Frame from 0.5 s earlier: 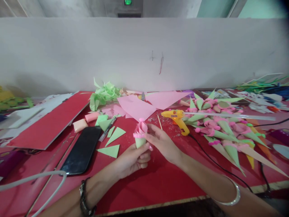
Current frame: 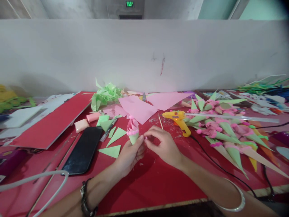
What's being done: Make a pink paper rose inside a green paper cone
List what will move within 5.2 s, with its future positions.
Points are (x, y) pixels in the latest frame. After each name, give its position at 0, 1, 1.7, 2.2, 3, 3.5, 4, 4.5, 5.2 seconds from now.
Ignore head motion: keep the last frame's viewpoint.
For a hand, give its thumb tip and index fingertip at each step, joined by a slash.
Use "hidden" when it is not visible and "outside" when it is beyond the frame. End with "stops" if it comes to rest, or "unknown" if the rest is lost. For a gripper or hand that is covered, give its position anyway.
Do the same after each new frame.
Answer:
pink paper rose in green cone: (133, 132) (131, 130) (138, 134) (140, 135) (141, 137) (142, 139) (139, 133) (135, 129) (138, 132)
left hand: (144, 136)/(140, 145) (142, 135)/(142, 144) (146, 143)/(144, 152) (149, 145)/(146, 153) (150, 147)/(147, 156) (151, 151)/(150, 158) (147, 140)/(141, 151) (143, 136)/(141, 148) (145, 138)/(145, 151)
right hand: (146, 139)/(143, 140) (153, 126)/(152, 126) (152, 127)/(149, 125) (154, 128)/(152, 125) (147, 137)/(148, 129) (146, 138)/(140, 138) (143, 143)/(141, 128) (150, 136)/(150, 136) (152, 130)/(149, 126)

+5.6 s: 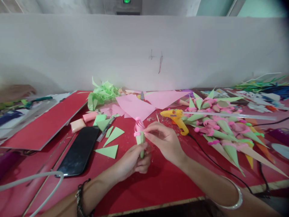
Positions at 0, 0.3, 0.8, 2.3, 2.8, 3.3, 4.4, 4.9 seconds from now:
pink paper rose in green cone: (140, 134) (140, 134) (141, 135) (139, 154) (139, 148) (137, 141) hidden hidden
right hand: (146, 134)/(144, 132) (145, 135)/(142, 134) (142, 135)/(137, 129) (137, 164)/(130, 145) (137, 155)/(130, 144) (135, 149)/(132, 139) unknown

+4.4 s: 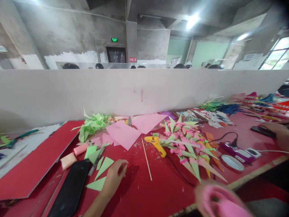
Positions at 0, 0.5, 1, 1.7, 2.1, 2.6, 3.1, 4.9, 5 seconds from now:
pink paper sheet: (124, 134) (124, 134) (124, 134) (124, 134) (124, 134) (124, 134) (124, 134) hidden (112, 132)
left hand: (127, 166)/(129, 165) (124, 166)/(127, 167) (124, 175)/(130, 178) (125, 177)/(131, 180) (126, 179)/(132, 181) (126, 180)/(132, 182) (128, 172)/(131, 166) (104, 139)/(103, 123) (108, 145)/(109, 130)

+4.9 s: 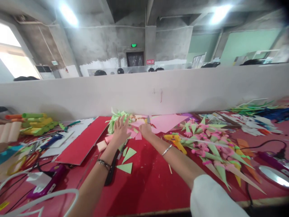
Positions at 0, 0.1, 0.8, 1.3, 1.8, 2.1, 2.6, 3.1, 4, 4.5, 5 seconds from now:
pink paper sheet: hidden (136, 125) (159, 161) (160, 185) (153, 169) stops
left hand: (130, 130)/(130, 116) (133, 135)/(135, 123) (133, 163)/(139, 161) (144, 204)/(153, 191) (143, 180)/(136, 166) (144, 180)/(149, 170) (162, 194)/(159, 173) (166, 204)/(163, 176) unknown

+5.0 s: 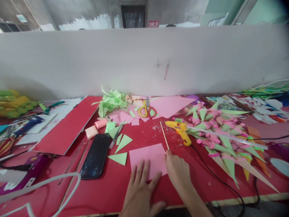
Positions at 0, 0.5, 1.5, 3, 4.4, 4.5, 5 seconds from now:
pink paper sheet: (149, 162) (149, 161) (148, 161) (150, 164) (151, 160) (150, 161) (151, 153)
left hand: (165, 208)/(162, 173) (166, 210)/(164, 174) (147, 209)/(153, 180) (128, 208)/(137, 184) (138, 186)/(140, 165) (139, 184)/(141, 164) (141, 167)/(145, 167)
right hand: (168, 155)/(169, 156) (168, 155)/(168, 156) (168, 155)/(168, 155) (167, 187)/(161, 180) (163, 183)/(156, 168) (157, 181)/(151, 166) (153, 165)/(152, 168)

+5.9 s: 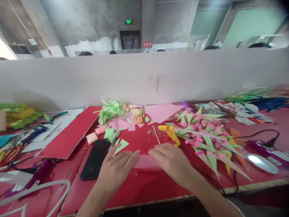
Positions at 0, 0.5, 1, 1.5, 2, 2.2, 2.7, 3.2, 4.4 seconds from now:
pink paper sheet: (147, 163) (144, 165) (144, 184) (151, 180) (134, 175) (131, 175) (146, 177) (151, 163) (145, 170)
left hand: (134, 158)/(141, 155) (132, 153)/(135, 153) (131, 158)/(131, 163) (132, 162)/(130, 167) (125, 163)/(124, 169) (122, 163)/(124, 168) (133, 161)/(137, 161) (114, 155)/(117, 150) (135, 168)/(135, 165)
right hand: (152, 154)/(150, 157) (148, 163)/(144, 163) (142, 159)/(145, 168) (151, 158)/(151, 164) (158, 155)/(159, 160) (164, 151)/(160, 151) (141, 164)/(146, 171) (162, 148)/(162, 156) (151, 159)/(149, 153)

